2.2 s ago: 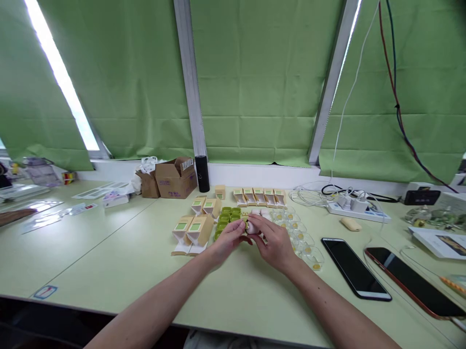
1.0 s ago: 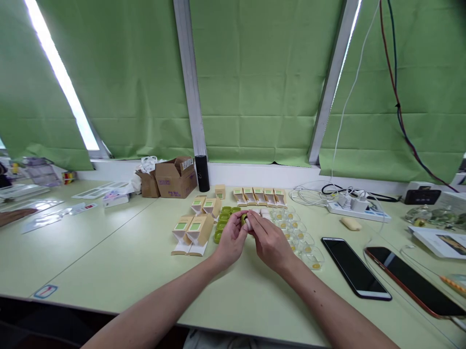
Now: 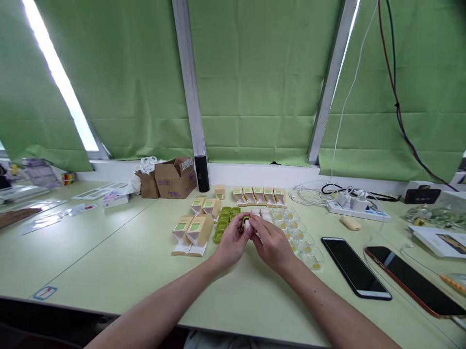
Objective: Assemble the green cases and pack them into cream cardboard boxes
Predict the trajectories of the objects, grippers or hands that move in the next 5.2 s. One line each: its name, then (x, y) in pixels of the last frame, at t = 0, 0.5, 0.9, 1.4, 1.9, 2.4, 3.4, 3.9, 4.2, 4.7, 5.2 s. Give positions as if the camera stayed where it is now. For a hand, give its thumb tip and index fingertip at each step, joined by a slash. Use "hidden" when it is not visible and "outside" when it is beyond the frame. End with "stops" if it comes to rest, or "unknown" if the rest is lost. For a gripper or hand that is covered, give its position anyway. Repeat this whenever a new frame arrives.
green cap with white sponge: (247, 223) (247, 224) (247, 222) (249, 221) (253, 218) (250, 225) (242, 213) (238, 210) stops
clear plastic case base: (314, 260) (314, 260) (314, 260) (314, 260) (314, 260) (314, 260) (314, 260) (314, 260) (308, 255) (263, 213) (251, 221)
left hand: (253, 226)/(252, 215) (253, 226)/(252, 216) (248, 221)/(248, 212) (251, 223)/(250, 212) (242, 223)/(243, 211) (243, 228)/(254, 216) (241, 213)/(242, 223) (235, 209)/(237, 222) stops
right hand: (253, 230)/(246, 219) (252, 230)/(245, 217) (251, 231)/(250, 211) (255, 227)/(254, 214) (258, 218)/(259, 214) (256, 217)/(254, 222) (278, 206)/(277, 213) (321, 260)/(313, 253) (317, 261)/(315, 263) (269, 211)/(269, 204) (255, 219)/(260, 214)

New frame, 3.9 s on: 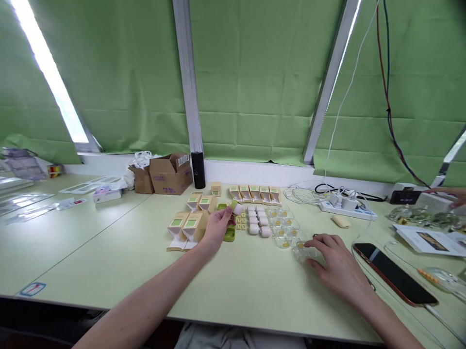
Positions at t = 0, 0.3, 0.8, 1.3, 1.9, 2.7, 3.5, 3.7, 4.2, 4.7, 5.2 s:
green cap with white sponge: (235, 207) (235, 207) (234, 207) (233, 206) (236, 210) (240, 212) (242, 214) (241, 215) (244, 218) (247, 216) (248, 216)
clear plastic case base: (303, 252) (302, 251) (260, 210) (249, 218) (245, 221) (246, 220) (248, 221) (247, 222) (244, 226) (246, 223) (248, 221)
left hand: (232, 206)/(234, 219) (231, 207)/(232, 221) (229, 206)/(231, 219) (229, 205)/(232, 217) (235, 208)/(235, 217) (240, 212)/(239, 221) (244, 215)/(243, 219) (244, 216)/(243, 218) (244, 218)/(243, 214) (243, 219)/(241, 209) (246, 222)/(245, 211)
right hand: (312, 256)/(305, 249) (309, 257)/(307, 259) (266, 209)/(265, 202) (251, 216)/(256, 212) (243, 226)/(246, 214) (246, 227)/(250, 212) (245, 223)/(250, 213) (245, 223)/(250, 213) (242, 228)/(247, 213) (245, 222)/(251, 210) (247, 220)/(250, 212)

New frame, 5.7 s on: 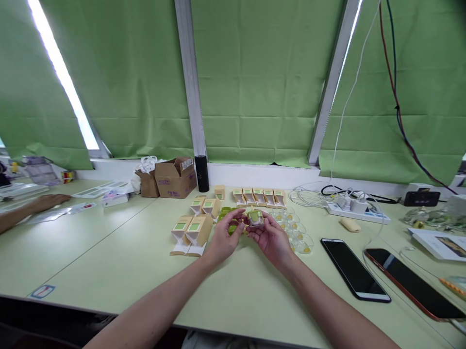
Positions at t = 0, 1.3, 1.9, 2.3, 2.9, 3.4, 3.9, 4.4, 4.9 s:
green cap with white sponge: (254, 216) (248, 220) (249, 226) (252, 238) (253, 244) stops
clear plastic case base: (255, 221) (254, 221) (254, 229) (252, 244) (253, 250) stops
left hand: (245, 223)/(245, 211) (252, 229)/(246, 211) (252, 236)/(251, 220) (255, 252)/(256, 234) (255, 259)/(257, 244) (243, 223)/(246, 216) (239, 206)/(239, 197) unknown
right hand: (263, 217)/(258, 213) (253, 227)/(262, 209) (266, 217)/(268, 207) (269, 214)/(270, 209) (267, 215)/(267, 210) stops

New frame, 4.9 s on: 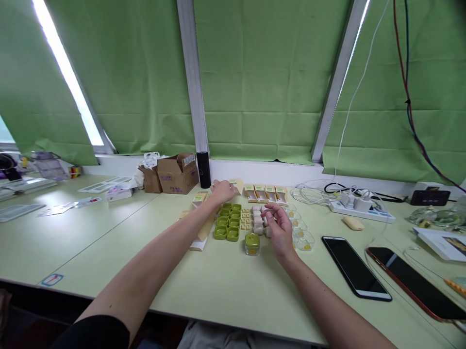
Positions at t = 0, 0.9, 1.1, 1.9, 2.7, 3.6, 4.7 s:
cream cardboard box with green label: (236, 187) (268, 196) (263, 195) (248, 214) (243, 204) (247, 210) (246, 212)
left hand: (234, 192)/(232, 193) (243, 222)/(253, 208) (246, 212)/(246, 193) (237, 221)/(241, 214) (237, 210)/(236, 196) (248, 225)/(246, 207) (246, 221)/(244, 207)
right hand: (267, 211)/(266, 208) (264, 205)/(267, 199) (261, 208)/(266, 194) (267, 222)/(265, 205) (264, 223)/(258, 206) (264, 219)/(256, 208) (257, 224)/(255, 207)

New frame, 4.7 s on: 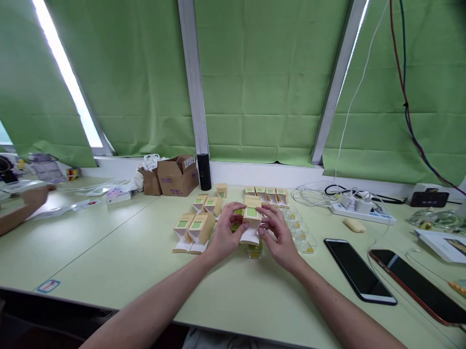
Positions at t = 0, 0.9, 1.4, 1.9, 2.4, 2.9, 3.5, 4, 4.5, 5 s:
cream cardboard box with green label: (252, 215) (254, 215) (257, 214) (254, 212) (252, 211) (251, 210) (252, 210) (253, 210) (253, 210) (252, 203)
left hand: (248, 224)/(246, 209) (251, 226)/(248, 212) (258, 247)/(252, 204) (252, 232)/(247, 206) (247, 226)/(243, 207) (248, 226)/(243, 209) (250, 226)/(248, 209) (250, 227)/(248, 209) (251, 225)/(248, 210) (247, 223)/(243, 204)

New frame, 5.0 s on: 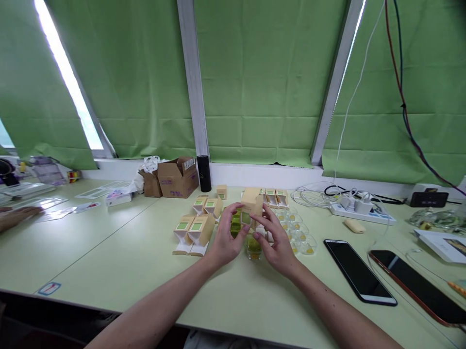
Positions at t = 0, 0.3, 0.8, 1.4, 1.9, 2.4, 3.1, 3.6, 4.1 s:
green cap with white sponge: (253, 245) (253, 245) (253, 245) (258, 241) (270, 212) (273, 210) (272, 213) (260, 223) (261, 225)
clear plastic case base: (253, 253) (253, 253) (253, 253) (257, 249) (268, 220) (271, 218) (268, 219) (253, 225) (254, 228)
cream cardboard box with green label: (252, 205) (243, 211) (239, 211) (239, 246) (251, 250) (252, 250) (250, 248) (252, 251) (252, 252)
left hand: (247, 224)/(242, 206) (243, 220)/(235, 202) (243, 216)/(236, 205) (235, 251)/(233, 225) (245, 260)/(245, 231) (242, 246)/(247, 243) (241, 233)/(246, 226) (236, 239)/(244, 221) (237, 240)/(246, 221)
right hand: (256, 232)/(251, 217) (255, 241)/(249, 218) (257, 240)/(250, 234) (261, 251)/(261, 244) (267, 218)/(271, 211) (271, 214)/(275, 207) (270, 219)/(272, 209) (259, 231)/(258, 217) (260, 232)/(256, 220)

